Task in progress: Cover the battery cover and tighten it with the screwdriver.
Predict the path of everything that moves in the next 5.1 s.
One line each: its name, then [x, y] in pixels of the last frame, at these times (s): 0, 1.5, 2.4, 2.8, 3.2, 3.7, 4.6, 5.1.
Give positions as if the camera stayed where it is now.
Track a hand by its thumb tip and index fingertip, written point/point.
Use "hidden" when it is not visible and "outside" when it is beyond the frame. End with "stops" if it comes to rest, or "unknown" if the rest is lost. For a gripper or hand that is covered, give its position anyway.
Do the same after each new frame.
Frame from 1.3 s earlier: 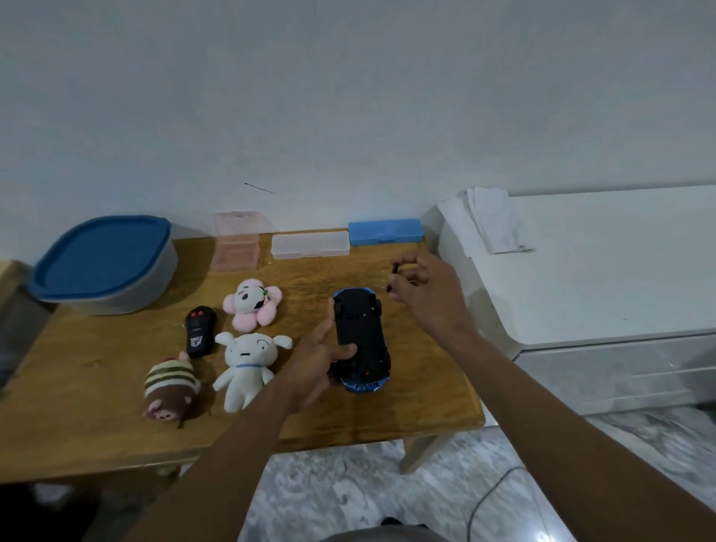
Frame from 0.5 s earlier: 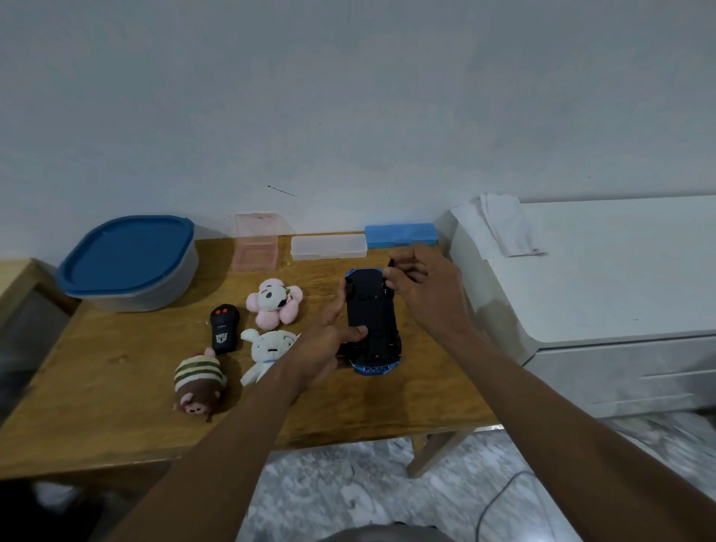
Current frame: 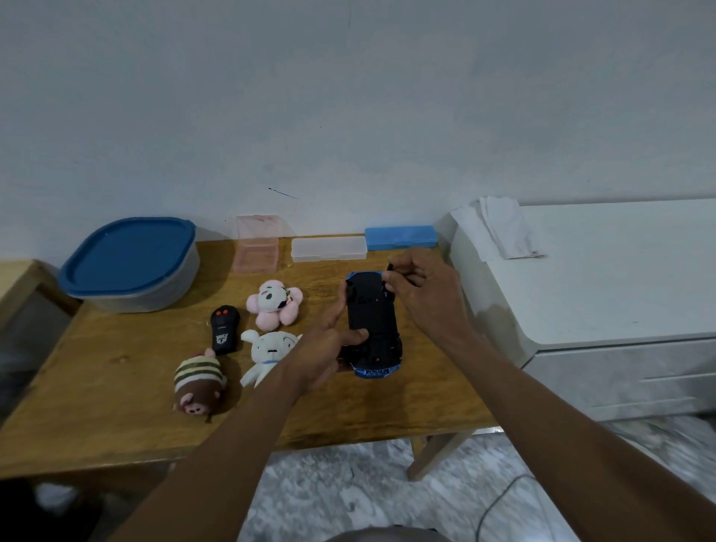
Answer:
blue toy car: [373, 324] [379, 327] [377, 325] [377, 327] [376, 323] [377, 326] [377, 328] [391, 344]
small screwdriver: [389, 270] [400, 274] [399, 271] [398, 273] [394, 270] [391, 274] [392, 277] [434, 295]
left hand: [367, 336]/[353, 282] [372, 338]/[357, 283] [372, 336]/[356, 282] [372, 336]/[356, 282] [370, 334]/[355, 279] [371, 337]/[356, 283] [370, 338]/[356, 283] [387, 355]/[366, 302]
right hand: [387, 273]/[390, 265] [388, 270]/[387, 263] [386, 268]/[385, 259] [381, 267]/[381, 265] [381, 266]/[383, 256] [377, 270]/[378, 265] [377, 275]/[379, 268] [432, 280]/[440, 277]

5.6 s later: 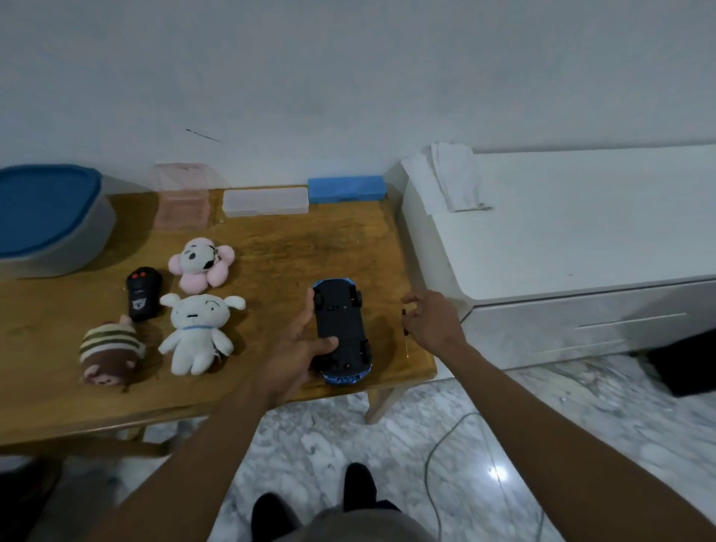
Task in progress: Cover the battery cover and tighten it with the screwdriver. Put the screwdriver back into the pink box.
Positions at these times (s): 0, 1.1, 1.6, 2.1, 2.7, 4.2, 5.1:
blue toy car: [341, 331] [353, 338] [346, 329] [342, 332] [335, 333] [322, 320] [322, 320]
small screwdriver: [405, 333] [408, 344] [409, 344] [411, 347] [411, 346] [404, 332] [224, 206]
left hand: [338, 342]/[316, 290] [354, 347]/[330, 300] [353, 344]/[369, 328] [330, 313]/[361, 310] [362, 318]/[343, 315] [300, 303]/[284, 289] [162, 216]/[137, 194]
right hand: [402, 317]/[401, 304] [400, 327]/[406, 316] [401, 328]/[404, 319] [399, 331]/[407, 320] [400, 331]/[407, 320] [403, 319]/[405, 323] [218, 187]/[220, 179]

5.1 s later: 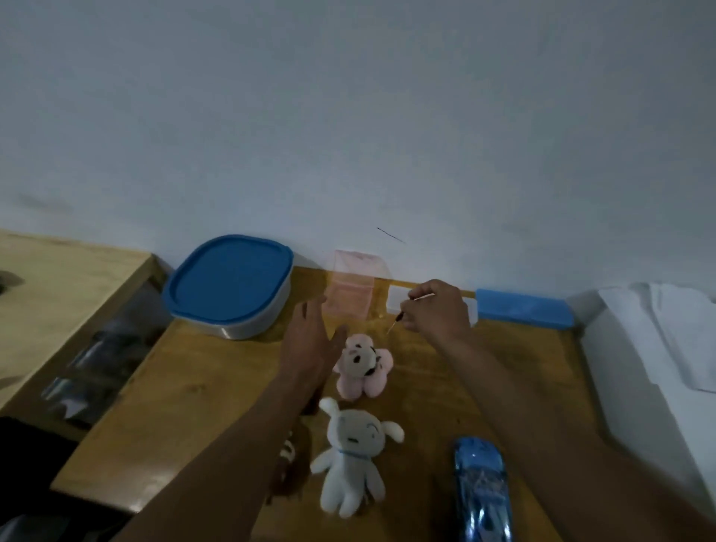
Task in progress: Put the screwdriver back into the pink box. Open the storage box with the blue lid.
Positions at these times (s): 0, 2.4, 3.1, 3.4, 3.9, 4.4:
small screwdriver: [399, 317] [355, 296] stops

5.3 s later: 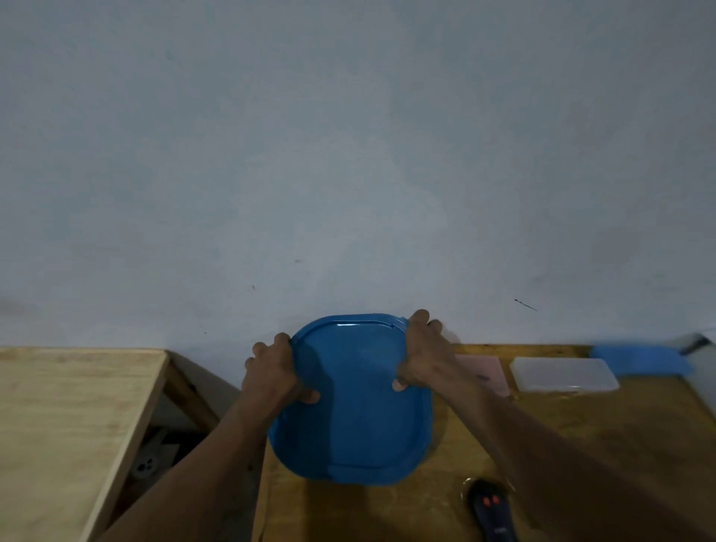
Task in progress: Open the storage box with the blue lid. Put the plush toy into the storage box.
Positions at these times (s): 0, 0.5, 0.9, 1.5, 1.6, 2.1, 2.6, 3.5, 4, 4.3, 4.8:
blue storage box lid: [351, 399] [357, 393] [362, 428] outside outside outside outside outside stops
black remote control: [491, 512] [491, 512] [491, 512] [491, 512] [491, 512] [491, 512] [491, 512] [486, 503] [484, 499] [469, 478] [463, 397]
pink flower plush: [539, 478] [539, 478] [539, 478] [539, 478] [539, 478] [539, 478] [539, 478] [539, 478] [522, 474] [516, 467] [528, 405]
left hand: [319, 398]/[290, 347] [319, 388]/[282, 342] [307, 429]/[273, 372] outside outside outside outside outside/[517, 479] [500, 512]/[486, 463] [496, 501]/[482, 458] [483, 437]/[474, 374]
right hand: [393, 389]/[412, 327] [399, 382]/[424, 330] [437, 434]/[437, 363] outside outside outside outside [571, 520]/[557, 458] [538, 507]/[515, 444] [533, 495]/[509, 444] [546, 433]/[533, 383]

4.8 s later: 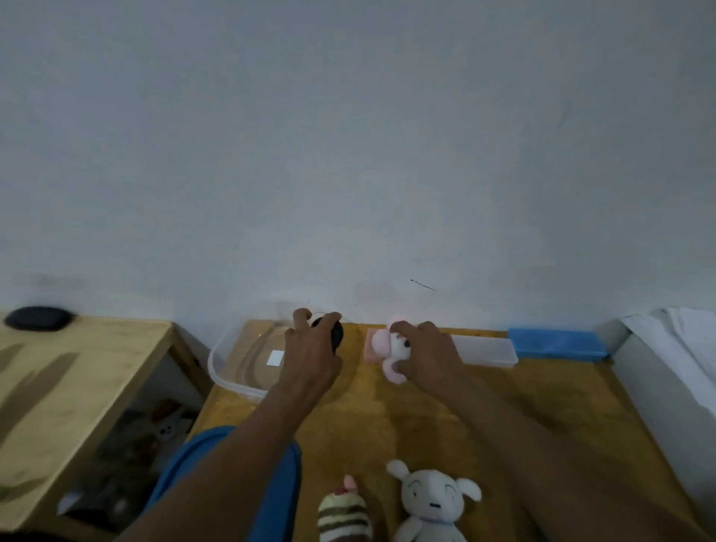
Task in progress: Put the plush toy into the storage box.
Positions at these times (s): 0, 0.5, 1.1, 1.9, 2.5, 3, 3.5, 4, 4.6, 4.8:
black remote control: [330, 334] [243, 323] [268, 331] [283, 331] [277, 327] [270, 334] stops
pink flower plush: [392, 350] [290, 332] [304, 339] [309, 344] [300, 337] [308, 332] stops
white dog plush: [432, 508] [432, 508] [432, 508] [432, 508] [432, 508] [432, 508] [417, 510] [421, 507] [361, 426] [327, 381]
striped brown plush: [345, 515] [345, 515] [345, 515] [345, 515] [345, 515] [345, 515] [349, 504] [353, 516] [296, 417] [267, 368]
left hand: [332, 358]/[335, 315] [239, 340]/[247, 305] [263, 336]/[271, 319] [281, 332]/[281, 324] [267, 324]/[271, 303] [313, 398]/[309, 363] outside/[369, 489] outside/[365, 501] [298, 456]/[302, 399] [264, 400]/[274, 353]
right hand: [390, 365]/[390, 329] [284, 345]/[286, 312] [291, 346]/[297, 317] [300, 344]/[303, 318] [289, 337]/[296, 314] [340, 394]/[352, 366] outside/[418, 474] [397, 529]/[424, 469] [334, 440]/[358, 385] [298, 391]/[324, 340]

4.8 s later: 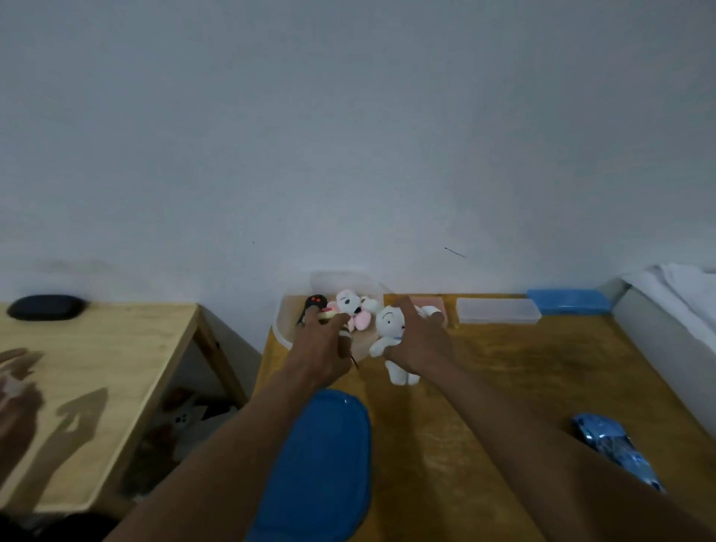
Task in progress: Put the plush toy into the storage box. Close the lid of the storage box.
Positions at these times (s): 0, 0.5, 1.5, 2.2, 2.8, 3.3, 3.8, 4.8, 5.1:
blue storage box lid: [317, 467] [317, 467] [317, 467] [317, 467] [317, 467] [310, 457] [316, 459] [326, 327] [336, 322]
white dog plush: [394, 339] [338, 302] [342, 330] [338, 322] [345, 328] [345, 328] [345, 328] hidden hidden
striped brown plush: [337, 331] [310, 308] [320, 333] [316, 325] [303, 327] [303, 327] [303, 327] hidden hidden
left hand: [347, 356]/[347, 315] [310, 326]/[312, 291] [317, 340]/[320, 305] [313, 331]/[313, 305] [289, 408]/[287, 379] [257, 479]/[247, 438] [242, 479]/[237, 439] [262, 342]/[255, 300] [281, 321]/[277, 296]
right hand: [378, 346]/[393, 300] [330, 311]/[342, 275] [336, 334]/[340, 304] [339, 327]/[343, 302] [346, 397]/[356, 380] [345, 468]/[367, 443] [353, 466]/[367, 454] [365, 328]/[368, 304] [374, 309]/[377, 297]

